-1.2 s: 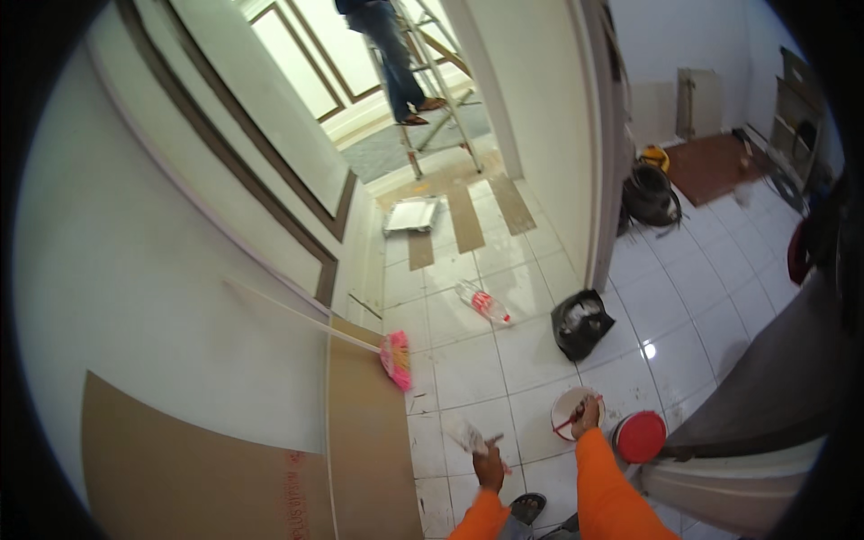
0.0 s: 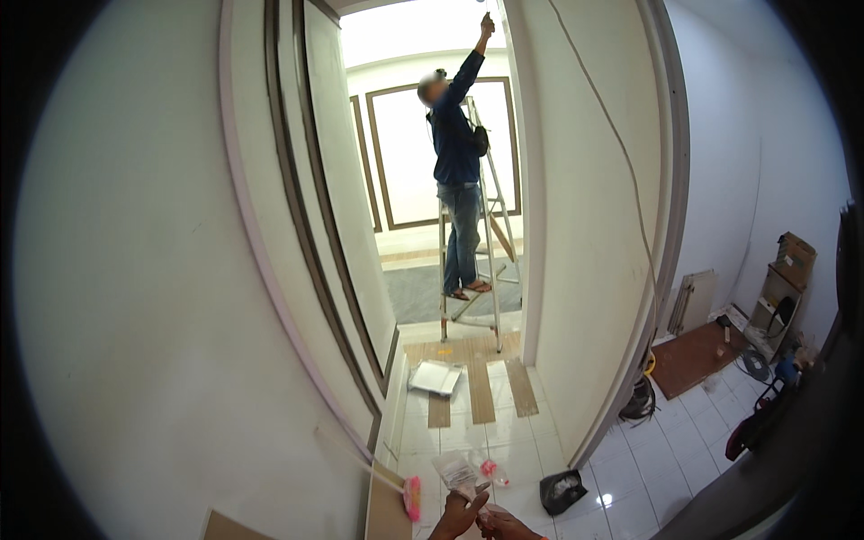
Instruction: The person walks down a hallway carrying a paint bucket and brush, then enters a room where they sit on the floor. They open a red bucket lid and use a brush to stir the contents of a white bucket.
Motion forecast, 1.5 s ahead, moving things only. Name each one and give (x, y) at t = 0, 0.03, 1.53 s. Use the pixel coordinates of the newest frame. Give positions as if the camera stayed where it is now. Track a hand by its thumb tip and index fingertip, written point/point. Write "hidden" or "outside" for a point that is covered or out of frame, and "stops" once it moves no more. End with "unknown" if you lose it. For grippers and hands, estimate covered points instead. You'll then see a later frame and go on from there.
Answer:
paint brush: (462, 481) (460, 469) (484, 276)
left hand: (483, 490)/(488, 483) (481, 483)/(486, 476) (425, 389)/(428, 394)
right hand: (487, 513)/(480, 519) (486, 504)/(479, 510) (505, 277)/(505, 282)

